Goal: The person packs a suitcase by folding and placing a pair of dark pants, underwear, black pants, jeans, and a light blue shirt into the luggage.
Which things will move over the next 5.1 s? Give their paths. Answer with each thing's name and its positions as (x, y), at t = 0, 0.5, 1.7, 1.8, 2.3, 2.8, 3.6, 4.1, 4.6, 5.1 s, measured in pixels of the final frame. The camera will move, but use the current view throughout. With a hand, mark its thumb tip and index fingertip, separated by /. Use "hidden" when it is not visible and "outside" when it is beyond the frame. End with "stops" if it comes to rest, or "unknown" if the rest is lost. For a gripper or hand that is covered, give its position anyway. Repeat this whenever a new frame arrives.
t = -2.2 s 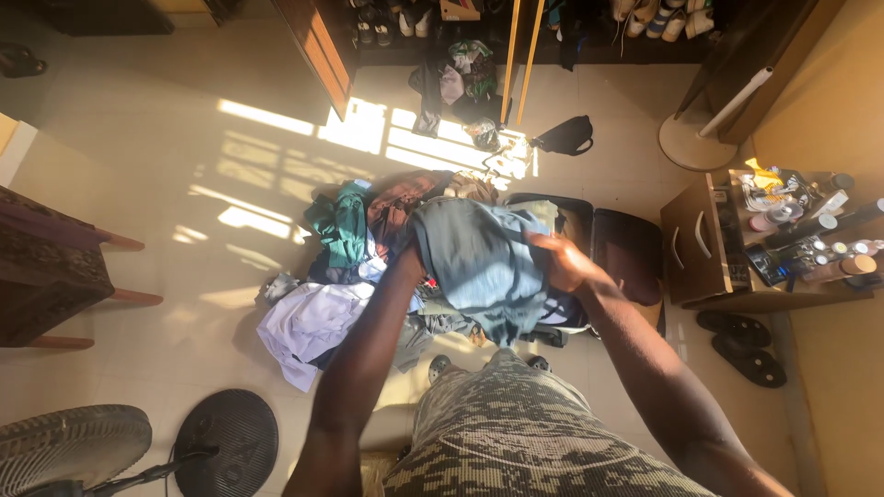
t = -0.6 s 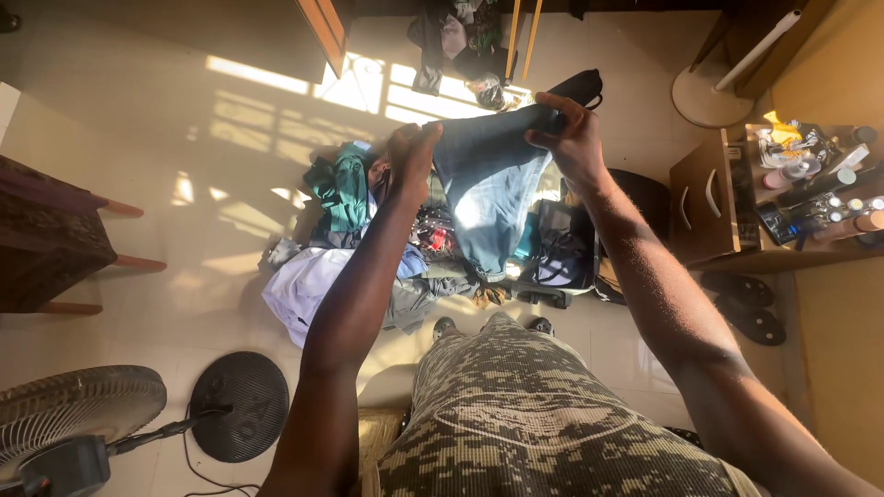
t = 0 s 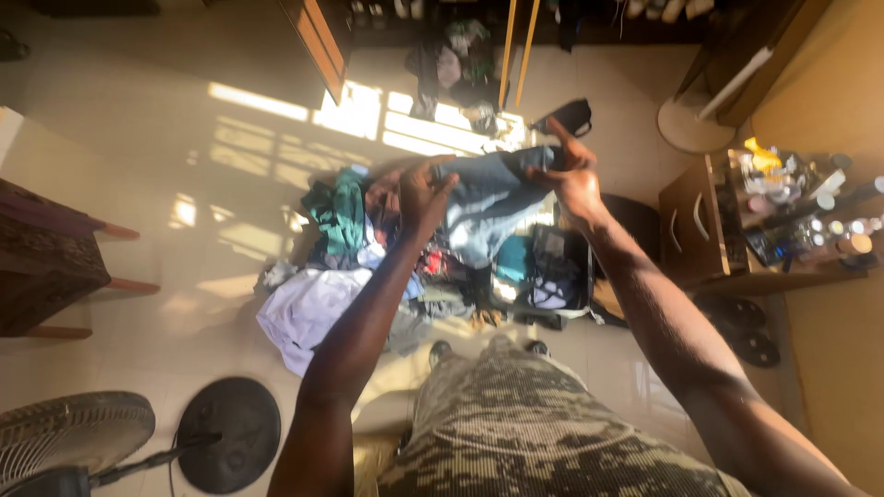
blue-grey jeans: (490, 197) (492, 218) (517, 227) (523, 223) (496, 228) (508, 238) (519, 241) (532, 220) (501, 213) (498, 219)
left hand: (458, 179)/(455, 157) (457, 201)/(449, 160) (479, 252)/(486, 235) (479, 258)/(486, 239) (443, 205)/(471, 202) (453, 233)/(470, 222) (461, 187)/(474, 181) (471, 185)/(493, 190) (433, 179)/(469, 178) (423, 191)/(461, 186)
right hand: (530, 174)/(550, 119) (523, 203)/(523, 143) (545, 162)/(560, 141) (553, 150)/(557, 138) (581, 180)/(518, 182) (535, 205)/(529, 185) (555, 199)/(560, 202) (602, 138)/(576, 136) (593, 155)/(555, 162) (561, 163)/(549, 162)

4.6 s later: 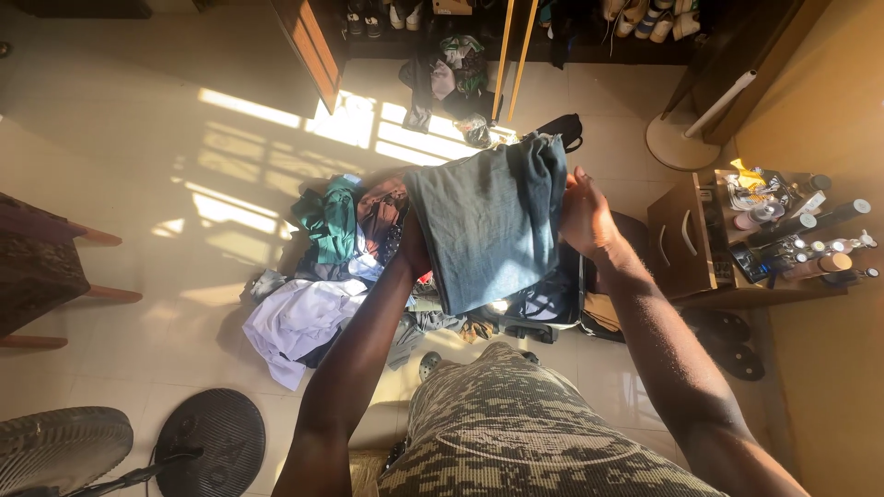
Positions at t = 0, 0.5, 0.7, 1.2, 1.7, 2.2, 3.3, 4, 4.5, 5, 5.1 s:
blue-grey jeans: (488, 224) (484, 230) (482, 239) (475, 240) (498, 251) (549, 241) (562, 200) (569, 199) (556, 193) (547, 196) (547, 191)
left hand: (421, 190)/(456, 189) (411, 202)/(449, 197) (408, 208)/(441, 202) (412, 198)/(450, 203) (455, 239)/(458, 251) (527, 232)/(517, 236) (539, 180)/(523, 191) (548, 183)/(539, 180) (545, 166)/(536, 176) (535, 179)/(528, 180) (534, 178)/(525, 177)
right hand: (575, 170)/(539, 176) (545, 177)/(534, 176) (548, 173)/(526, 182) (500, 235)/(504, 225) (533, 224)/(523, 236) (580, 231)/(583, 234) (591, 178)/(593, 188) (607, 172)/(598, 182) (583, 179)/(580, 179) (570, 195)/(569, 195) (567, 190)/(566, 188)

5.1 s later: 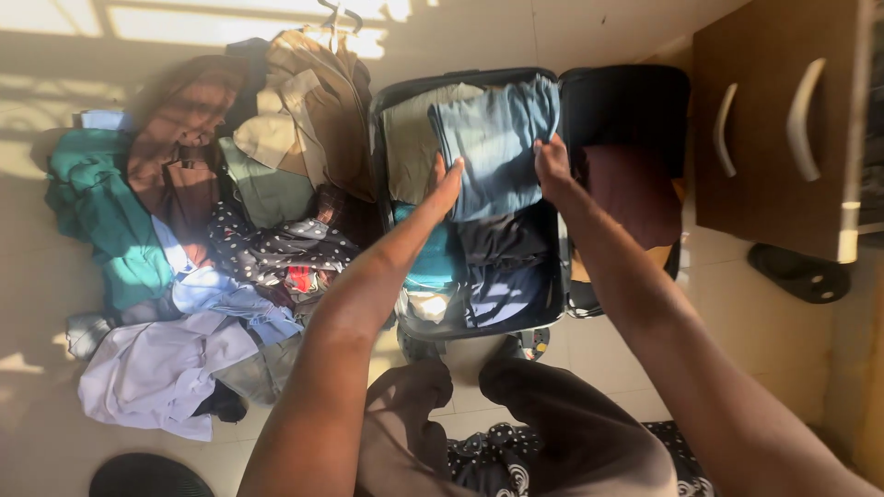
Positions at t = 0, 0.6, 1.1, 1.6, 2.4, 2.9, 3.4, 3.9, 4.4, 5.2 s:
blue-grey jeans: (496, 148) (487, 152) (486, 157) (482, 139) (477, 133) stops
left hand: (460, 161)/(443, 150) (477, 151)/(471, 116) (474, 160)/(470, 120) (469, 142)/(469, 104) (484, 249)/(460, 190) outside unknown
right hand: (537, 144)/(534, 139) (483, 151)/(496, 114) (484, 155)/(516, 112) (486, 136)/(519, 97) (496, 236)/(517, 192) outside unknown

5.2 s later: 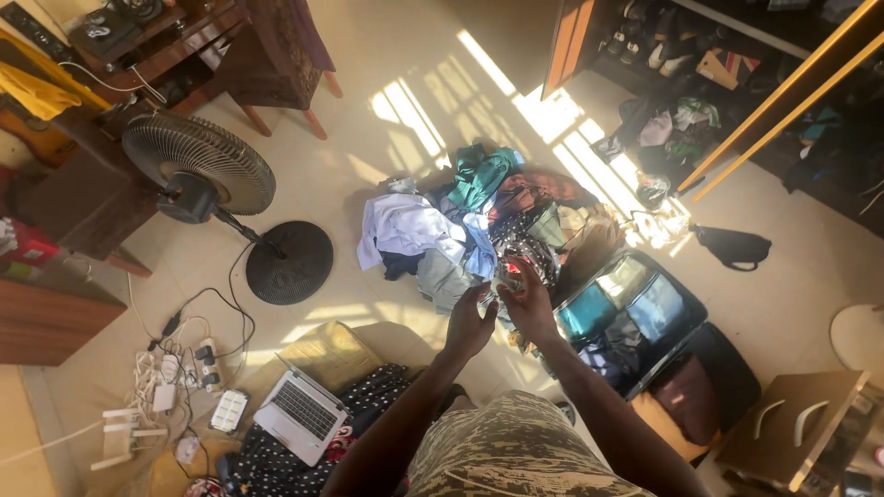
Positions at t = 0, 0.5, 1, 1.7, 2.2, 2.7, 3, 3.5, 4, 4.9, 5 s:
light blue shirt: (478, 248) (478, 248) (478, 248) (478, 248) (478, 248) (478, 248) (478, 248) (478, 248) (487, 244) (489, 231) (491, 233)
left hand: (495, 302)/(488, 282) (450, 251)/(451, 243) (488, 225)/(484, 219) (519, 196)/(511, 185) (481, 196)/(478, 188) (466, 200)/(464, 194) (480, 187)/(478, 183) (472, 186)/(481, 201) (466, 225)/(474, 237) (472, 245)/(473, 250) (476, 242)/(475, 245)
right hand: (500, 285)/(512, 254) (533, 257)/(545, 230) (542, 213)/(546, 188) (525, 202)/(526, 178) (490, 187)/(496, 174) (476, 190)/(483, 179) (486, 187)/(490, 177) (490, 211)/(497, 205) (479, 246)/(486, 238) (501, 224)/(497, 222) (504, 220)/(499, 219)

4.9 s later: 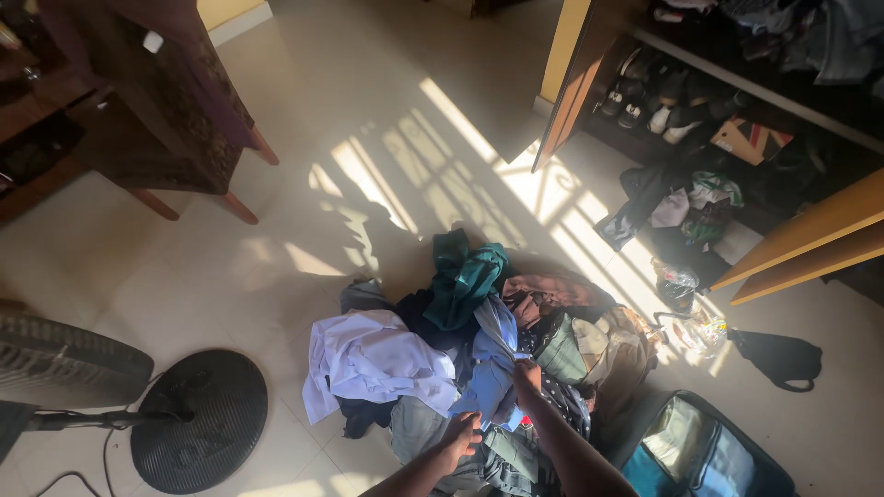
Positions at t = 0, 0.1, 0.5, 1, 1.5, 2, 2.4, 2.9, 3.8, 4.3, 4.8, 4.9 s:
light blue shirt: (495, 366) (501, 376) (511, 377) (563, 438) (591, 491) (551, 496) outside outside outside outside outside outside
left hand: (477, 415)/(478, 416) (488, 420)/(483, 414) (549, 489)/(548, 426) outside outside outside outside outside outside outside outside unknown
right hand: (518, 369)/(510, 362) (527, 372)/(517, 366) (566, 407)/(553, 396) (749, 496)/(698, 482) outside outside outside outside outside outside outside outside

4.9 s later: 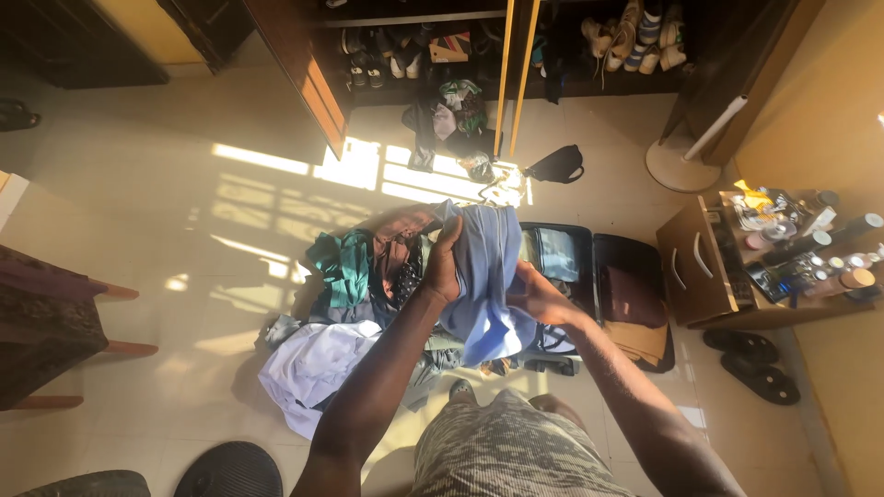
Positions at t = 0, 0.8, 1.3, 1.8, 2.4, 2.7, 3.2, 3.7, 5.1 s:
light blue shirt: (488, 280) (468, 274) (510, 322) (520, 314) (513, 319) (514, 327) (499, 341) (490, 321) (479, 324)
left hand: (457, 217)/(476, 214) (413, 264)/(397, 260) (490, 300)/(473, 253) (485, 286)/(480, 272) (454, 337)/(432, 330) (461, 321)/(445, 323) (444, 353)/(414, 333) (406, 313)/(404, 310) (389, 309)/(374, 290)
right hand: (503, 298)/(491, 263) (531, 229)/(524, 224) (485, 273)/(484, 266) (532, 287)/(533, 261) (577, 283)/(557, 274) (585, 274)/(567, 258) (565, 297)/(552, 293) (570, 284)/(558, 291) (572, 256)/(562, 237)

